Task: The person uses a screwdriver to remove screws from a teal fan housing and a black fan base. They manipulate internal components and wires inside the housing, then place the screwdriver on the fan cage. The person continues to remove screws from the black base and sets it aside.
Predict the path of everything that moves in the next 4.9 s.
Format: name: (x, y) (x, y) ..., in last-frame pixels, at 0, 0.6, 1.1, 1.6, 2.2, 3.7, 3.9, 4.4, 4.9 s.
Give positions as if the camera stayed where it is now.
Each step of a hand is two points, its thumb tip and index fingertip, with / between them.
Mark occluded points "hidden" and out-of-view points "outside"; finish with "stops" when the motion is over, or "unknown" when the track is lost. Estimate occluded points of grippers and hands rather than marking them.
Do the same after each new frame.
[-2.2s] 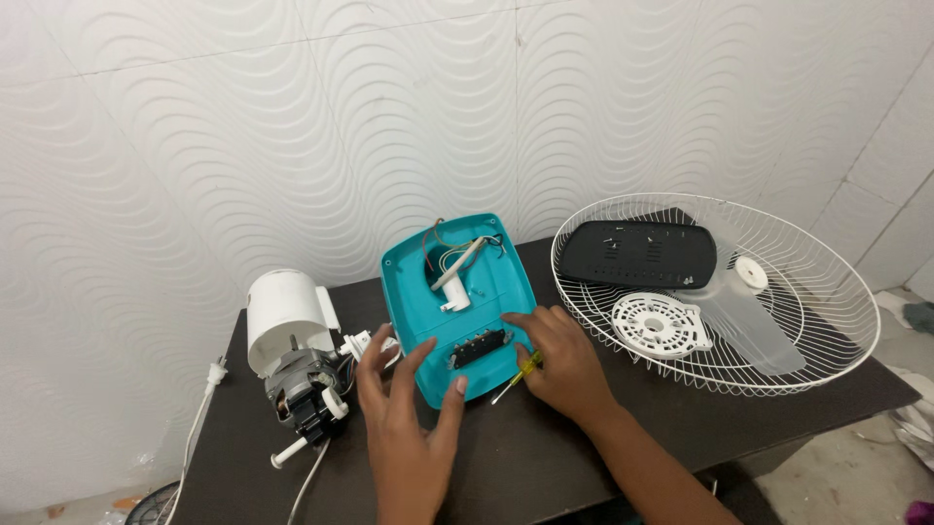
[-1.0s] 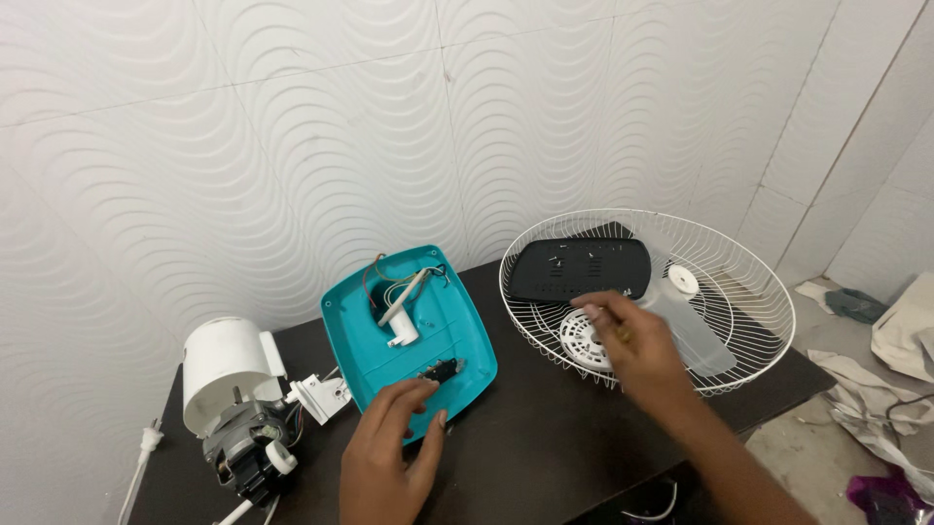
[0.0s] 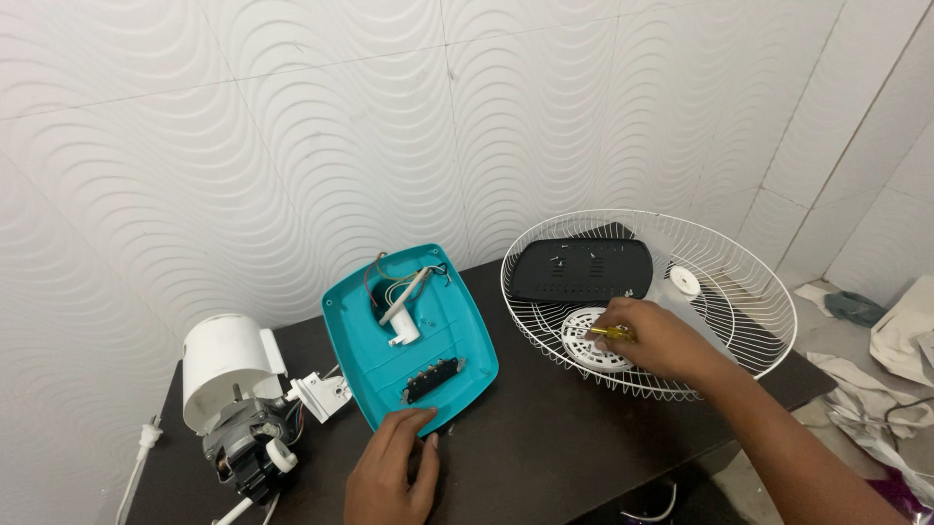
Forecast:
yellow-handled screwdriver: (613, 332) (678, 263) (651, 279) (674, 262) (496, 412) (451, 409) (448, 411) (440, 416) (436, 422)
small metal screw: (628, 292) (628, 292) (630, 292) (636, 250) (440, 429) (403, 408) (399, 406) stops
left hand: (431, 444)/(433, 412) (433, 443)/(434, 412) (434, 443)/(434, 410) (434, 443)/(433, 411) (432, 437)/(432, 420) (394, 418)/(384, 404) stops
right hand: (593, 345)/(595, 334) (655, 279)/(656, 271) (634, 293)/(635, 289) (635, 258)/(640, 256) (446, 432)/(447, 421) (411, 413)/(411, 404) (405, 412)/(406, 403) (403, 409)/(404, 395) (406, 409)/(405, 395)

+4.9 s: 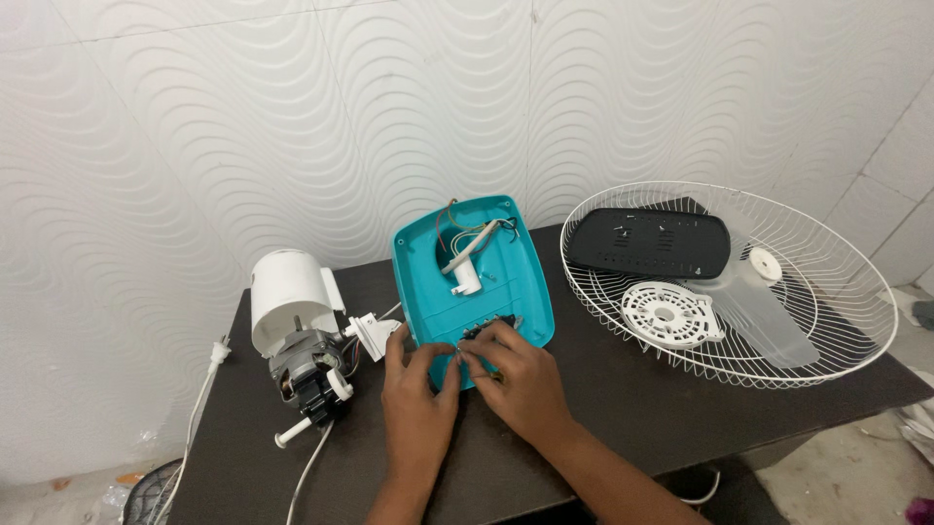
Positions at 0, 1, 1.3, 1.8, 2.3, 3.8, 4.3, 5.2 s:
yellow-handled screwdriver: (493, 376) (484, 375) (484, 380) (490, 376) (511, 352) (494, 360) stops
right hand: (465, 360)/(465, 347) (462, 358)/(469, 348) (461, 361)/(465, 351) (467, 359)/(470, 336) (513, 374)/(511, 350) (501, 371)/(504, 357) (493, 374)/(516, 378) (488, 374)/(516, 379)

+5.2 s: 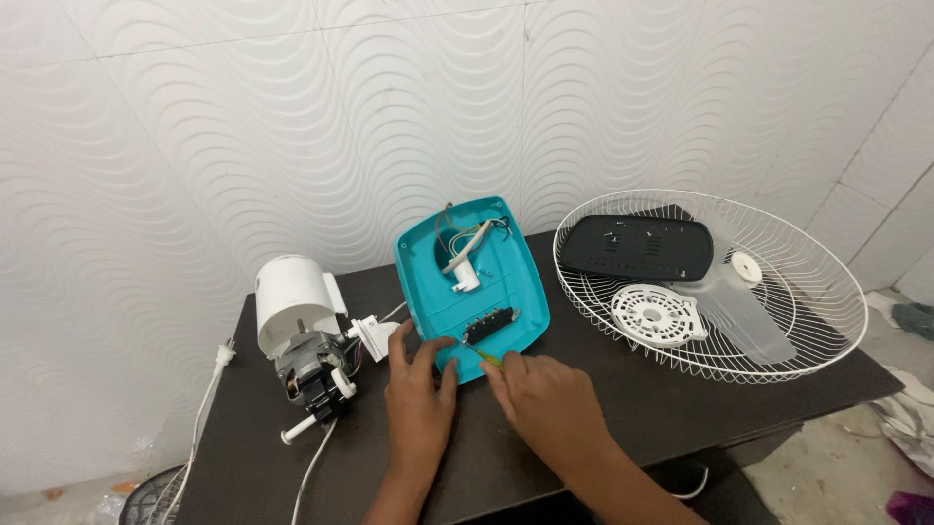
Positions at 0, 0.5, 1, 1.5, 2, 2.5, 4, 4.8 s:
yellow-handled screwdriver: (490, 360) (488, 358) (484, 358) (495, 360) (490, 364) (497, 357) (500, 332) (502, 331)
teal fan housing: (471, 287) (477, 294) (472, 282) (472, 282) (472, 282) (472, 282) (473, 261) (474, 263)
left hand: (455, 364)/(448, 342) (454, 367)/(448, 342) (470, 367)/(489, 376) (476, 349)/(493, 359) (469, 348)/(492, 356) (473, 345)/(490, 362) (455, 326)/(450, 308) (456, 325)/(452, 306)
right hand: (486, 374)/(514, 378) (483, 370)/(510, 374) (496, 384)/(493, 360) (500, 383)/(505, 349) (496, 390)/(506, 370) (505, 364)/(506, 346) (511, 345)/(509, 325) (509, 346)/(507, 326)

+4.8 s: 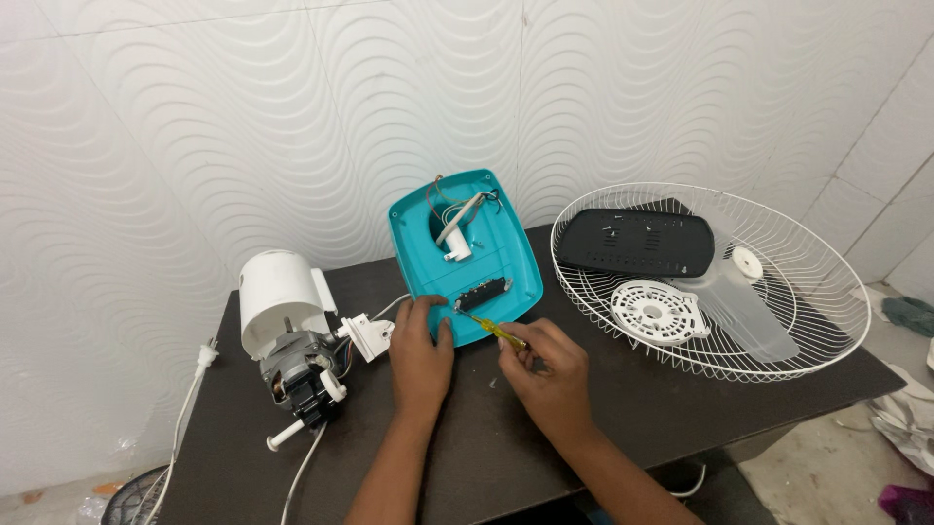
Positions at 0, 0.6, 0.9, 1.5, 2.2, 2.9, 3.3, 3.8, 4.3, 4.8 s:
yellow-handled screwdriver: (493, 328) (482, 315) (478, 313) (483, 320) (480, 324) (475, 329) (468, 328) (473, 327) (473, 329) (485, 331)
right hand: (501, 343)/(499, 323) (482, 325)/(489, 309) (477, 319)/(504, 328) (478, 328)/(502, 325) (478, 331)/(498, 333) (474, 338)/(490, 345) (468, 339)/(484, 324) (488, 340)/(492, 329) (472, 339)/(492, 346) (471, 331)/(490, 352)

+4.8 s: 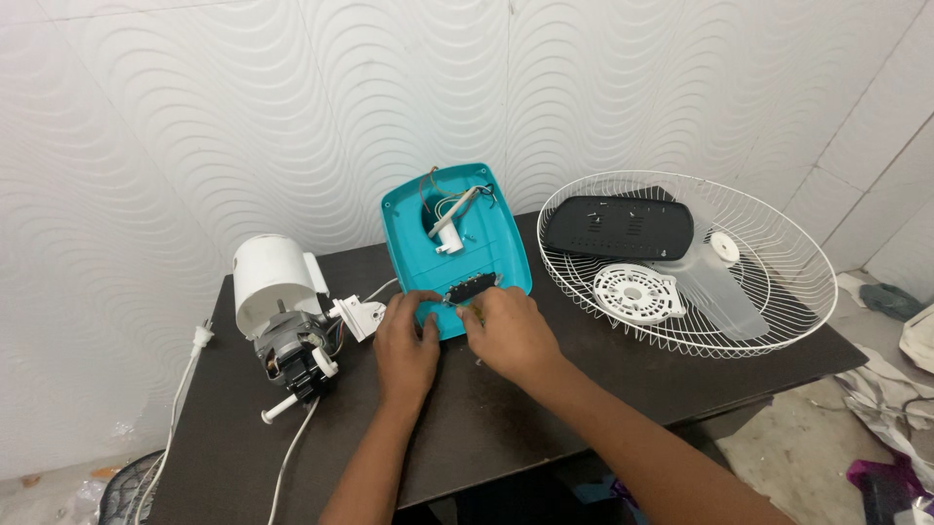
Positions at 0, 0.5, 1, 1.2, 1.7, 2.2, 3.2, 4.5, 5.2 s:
yellow-handled screwdriver: (473, 311) (474, 311) (459, 310) (462, 307) (472, 308) (488, 309) (690, 273) (694, 228) (597, 211)
small metal screw: hidden hidden hidden hidden hidden hidden (683, 201) (666, 221) (559, 204)
left hand: (433, 318)/(434, 298) (432, 318)/(432, 295) (433, 318)/(434, 295) (433, 317)/(434, 294) (431, 319)/(434, 295) (429, 319)/(430, 294) (552, 314)/(552, 294) (609, 320)/(601, 297) (649, 380)/(644, 370)
right hand: (460, 311)/(478, 331) (467, 319)/(480, 310) (463, 324)/(476, 324) (457, 314)/(476, 325) (458, 308)/(474, 324) (484, 314)/(494, 319) (662, 287)/(669, 289) (663, 223)/(670, 226) (564, 199)/(566, 207)

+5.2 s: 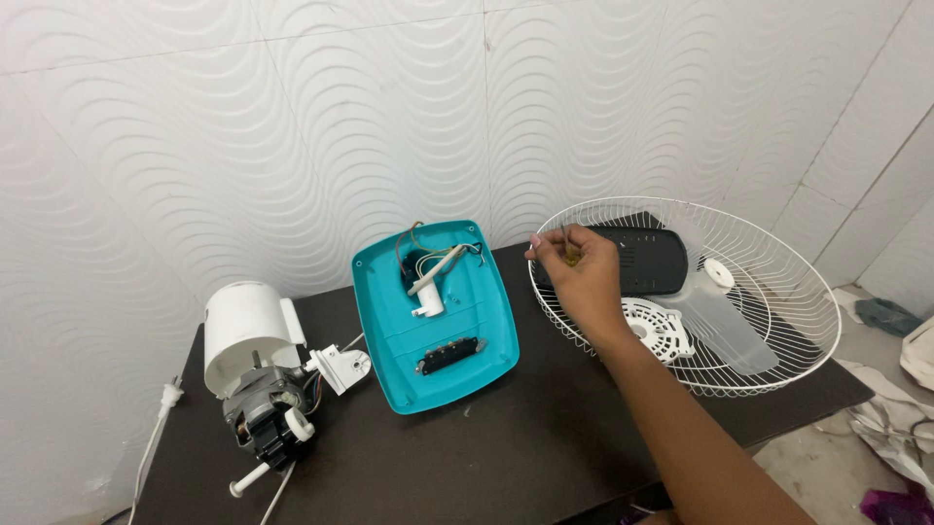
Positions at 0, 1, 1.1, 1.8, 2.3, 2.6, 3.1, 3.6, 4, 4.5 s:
yellow-handled screwdriver: (569, 251) (526, 356) (523, 357) (525, 354) (511, 352) (508, 352) (506, 353) (495, 359) stops
small metal screw: (531, 244) (485, 347) (483, 349) (485, 352) (471, 343) stops
left hand: (628, 430)/(625, 415) (474, 352)/(472, 337) (474, 352)/(471, 339) (467, 355)/(460, 335) (471, 351)/(461, 338) (471, 351)/(462, 339) (466, 352)/(459, 336) stops
right hand: (535, 239)/(538, 247) (489, 357)/(487, 346) (488, 356)/(487, 345) (486, 359)/(488, 349) (477, 351)/(476, 342) (476, 350)/(474, 342) (474, 350)/(475, 340) stops

